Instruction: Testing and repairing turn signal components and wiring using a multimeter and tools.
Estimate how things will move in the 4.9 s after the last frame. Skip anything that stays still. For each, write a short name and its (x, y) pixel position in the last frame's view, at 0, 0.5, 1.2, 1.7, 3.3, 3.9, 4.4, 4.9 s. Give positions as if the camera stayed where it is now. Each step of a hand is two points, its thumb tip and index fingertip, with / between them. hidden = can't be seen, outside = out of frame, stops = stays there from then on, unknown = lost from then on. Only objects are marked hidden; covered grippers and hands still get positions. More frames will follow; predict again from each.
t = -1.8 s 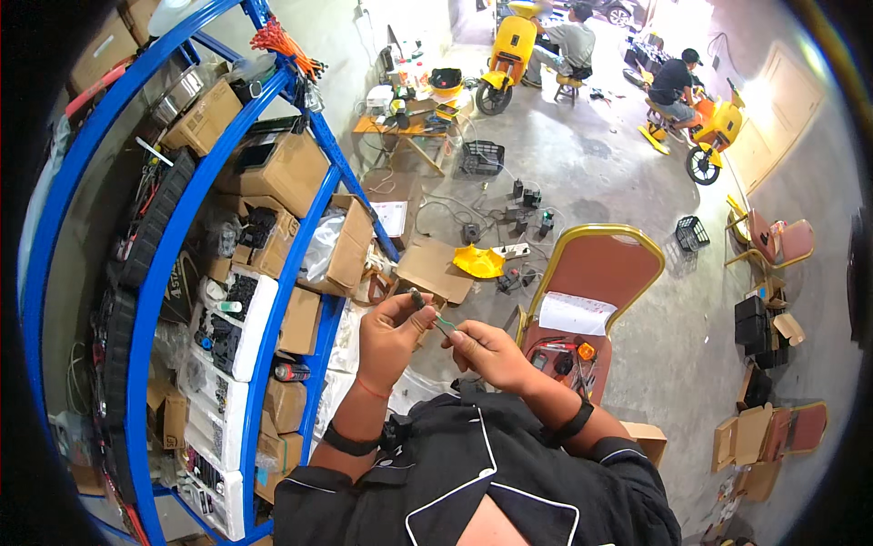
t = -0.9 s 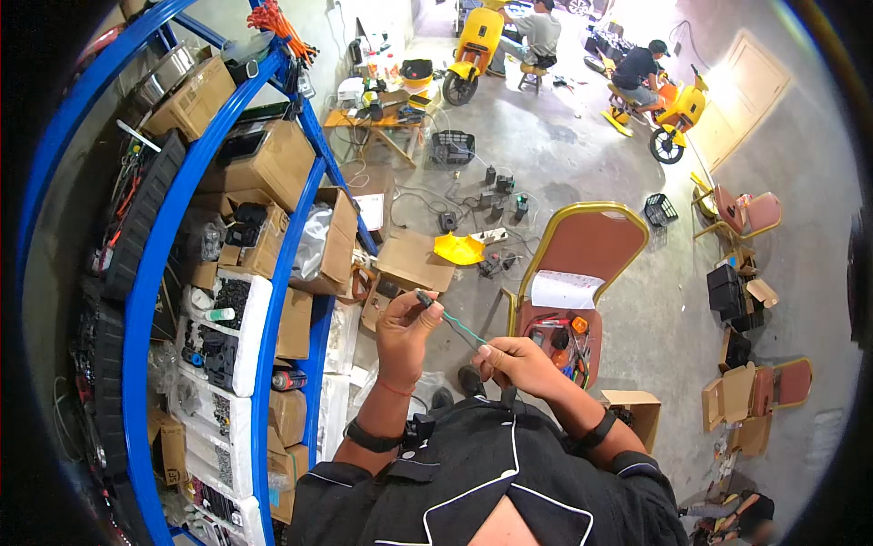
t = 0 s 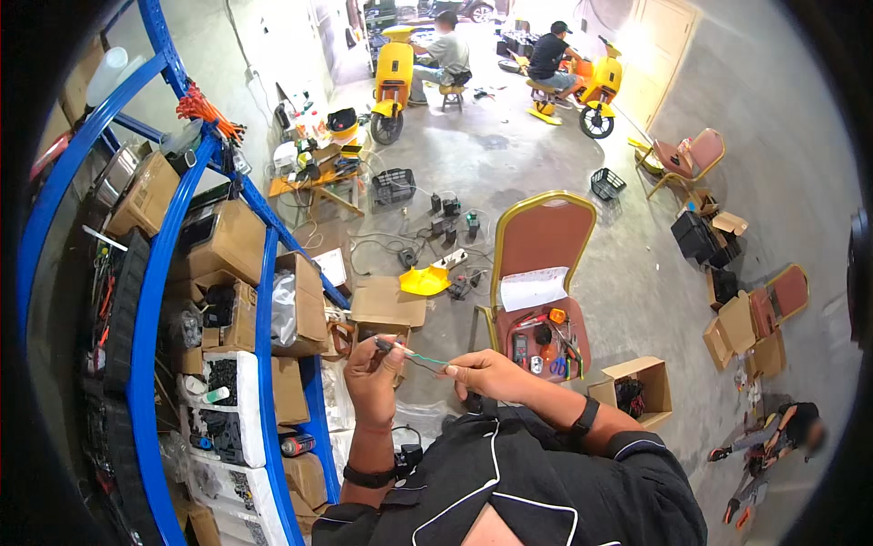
green and black wire with bulb socket: (423, 360) (434, 374) (465, 360) (479, 349) (540, 344) (543, 428) (551, 362) (554, 301)
left hand: (396, 350)/(390, 339) (409, 358)/(404, 348) (430, 330)/(430, 321) (417, 312)/(415, 304) (512, 328)/(505, 330) (510, 431)/(501, 425) (524, 410)/(516, 415) (523, 314)/(522, 322)
right hand: (449, 370)/(438, 377) (459, 394)/(454, 402) (501, 398)/(497, 407) (529, 382)/(521, 393) (577, 357)/(577, 359) (578, 432)/(581, 437) (599, 414)/(597, 414) (574, 319)/(571, 324)

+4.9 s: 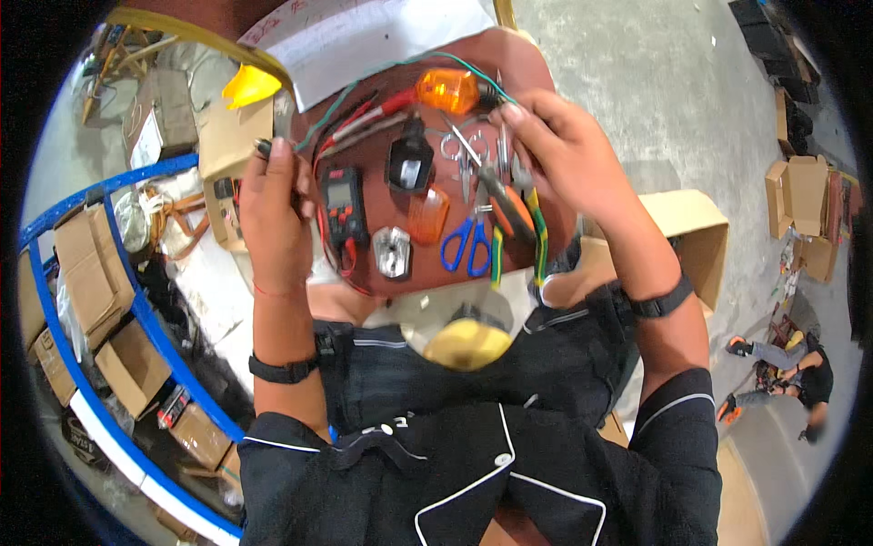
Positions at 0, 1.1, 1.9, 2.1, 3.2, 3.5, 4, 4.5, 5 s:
green and black wire with bulb socket: (409, 60) (395, 331) (389, 184) (370, 165) (384, 179) (412, 185) (411, 189) (426, 178) (410, 178)
left hand: (282, 146)/(295, 166) (247, 323)/(263, 299) (255, 212)/(270, 194) (253, 214)/(268, 191) (264, 217)/(266, 201) (282, 228)/(282, 208) (278, 238)/(278, 214) (292, 215)/(298, 202) (295, 210)/(296, 195)
right hand: (511, 115)/(507, 131) (570, 354)/(579, 333) (542, 202)/(541, 184) (522, 192)/(520, 176) (553, 170)/(543, 153) (588, 162)/(578, 147) (599, 165)/(587, 152) (581, 170)/(574, 156) (566, 171)/(562, 154)

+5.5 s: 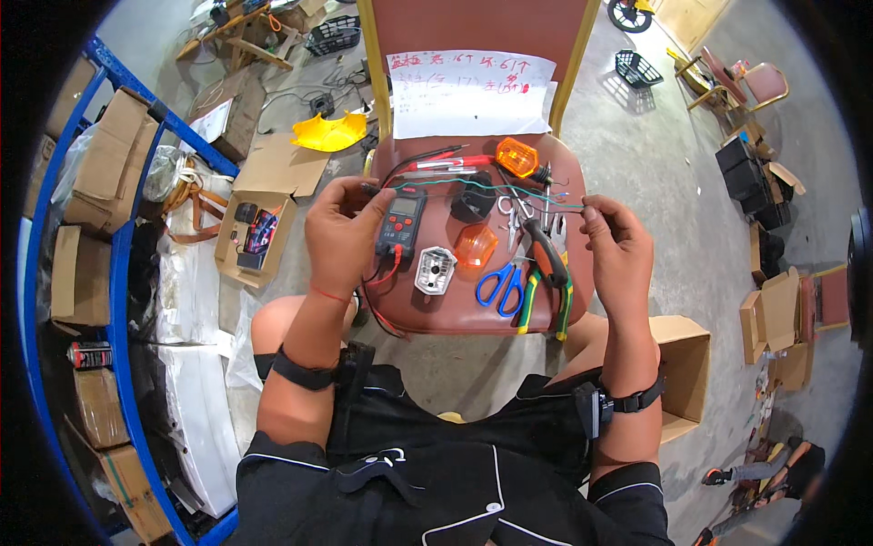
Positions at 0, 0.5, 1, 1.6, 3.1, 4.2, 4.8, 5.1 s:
green and black wire with bulb socket: (477, 187) (494, 210) (503, 212) (479, 192) (509, 255) (469, 320) (467, 319) (460, 324)
left hand: (388, 193)/(375, 185) (399, 231)/(398, 220) (408, 247)/(408, 242) (377, 195)/(379, 193) (431, 361)/(441, 330) (503, 295)/(505, 291) (499, 280)/(504, 283) (503, 287)/(501, 293)
right hand: (590, 211)/(586, 202) (617, 203)/(613, 194) (628, 204)/(623, 192) (598, 205)/(594, 198) (620, 202)/(609, 193) (511, 290)/(504, 268) (511, 272)/(504, 258) (510, 274)/(502, 269)

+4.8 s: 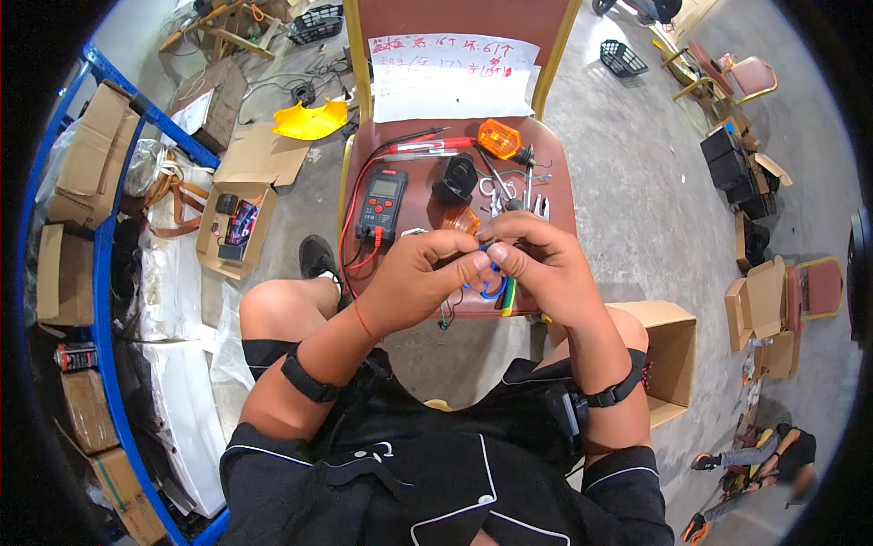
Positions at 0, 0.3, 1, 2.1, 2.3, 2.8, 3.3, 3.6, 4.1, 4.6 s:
green and black wire with bulb socket: (450, 300) (443, 306) (433, 286) (430, 306) (433, 306) (432, 298) (436, 302) (429, 284) (407, 269) (386, 258)
screwdriver with orange and black handle: (510, 202) (510, 202) (510, 202) (510, 202) (510, 202) (510, 202) (510, 202) (510, 202) (517, 214) (531, 218)
left hand: (483, 260)/(488, 264) (486, 267)/(484, 274) (469, 267)/(468, 257) (478, 273)/(484, 277) (478, 275)/(483, 278) (475, 267)/(476, 268) (476, 267)/(480, 270) (451, 230)/(458, 232) (398, 188)/(410, 188) (362, 168)/(378, 166)
right hand: (494, 252)/(487, 238) (493, 254)/(485, 249) (484, 237)/(475, 237) (489, 242)/(481, 240) (486, 235)/(480, 240) (512, 213)/(492, 225) (496, 226)/(481, 250) (568, 187)/(539, 201) (525, 218)/(529, 205) (532, 221)/(542, 207)

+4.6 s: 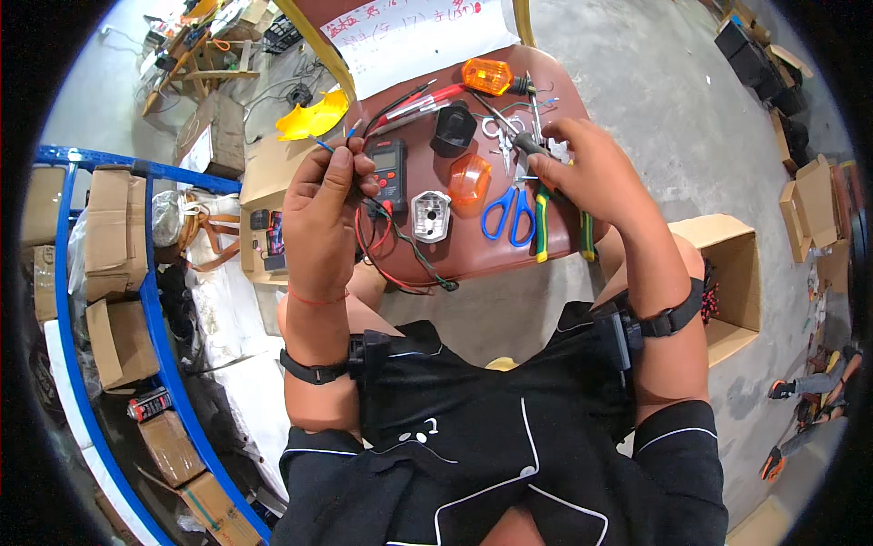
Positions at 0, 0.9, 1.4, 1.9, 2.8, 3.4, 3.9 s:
green and black wire with bulb socket: (389, 232) (380, 233) (378, 236) (356, 244) (340, 248) (350, 250) (367, 255)
red and black multimeter probes: (416, 98) (416, 98) (416, 98) (416, 98) (419, 112) (417, 117) (382, 122)
screwdriver with orange and black handle: (529, 147) (518, 144) (516, 145) (474, 126) hidden hidden hidden
left hand: (334, 153)/(354, 144) (340, 156)/(351, 147) (336, 161)/(348, 151) (317, 159)/(333, 150) (313, 170)/(331, 164) (322, 172)/(337, 165) (348, 170)/(362, 169)
right hand: (543, 151)/(553, 133) (539, 162)/(546, 140) (538, 157)/(545, 135) (482, 125)/(485, 113) (428, 96)/(429, 98) (416, 100)/(422, 96) (390, 122)/(393, 109)

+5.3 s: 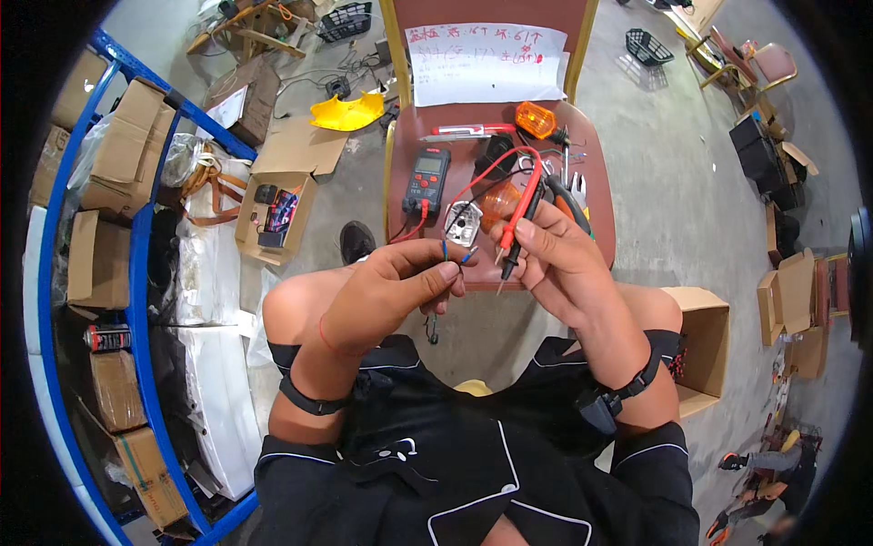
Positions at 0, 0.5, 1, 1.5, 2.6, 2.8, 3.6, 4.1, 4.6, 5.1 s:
green and black wire with bulb socket: (432, 307) (471, 284) (461, 284) (460, 281) (462, 284) (468, 293) (472, 299) (473, 303) (475, 305) (481, 314)
left hand: (454, 268)/(468, 262) (478, 284)/(488, 294) (471, 285)/(484, 290) (469, 284)/(483, 289) (471, 283)/(485, 289) (472, 283)/(487, 288) (477, 293)/(486, 295) (481, 292)/(491, 291) (480, 289)/(490, 290) (486, 292)/(493, 284)
right hand: (524, 223)/(507, 210) (530, 219)/(516, 207) (524, 213)/(514, 202) (523, 215)/(512, 203) (512, 220)/(502, 209) (510, 221)/(499, 210) (499, 226)/(492, 219) (504, 231)/(498, 221) (508, 227)/(498, 216) (517, 223)/(504, 216)

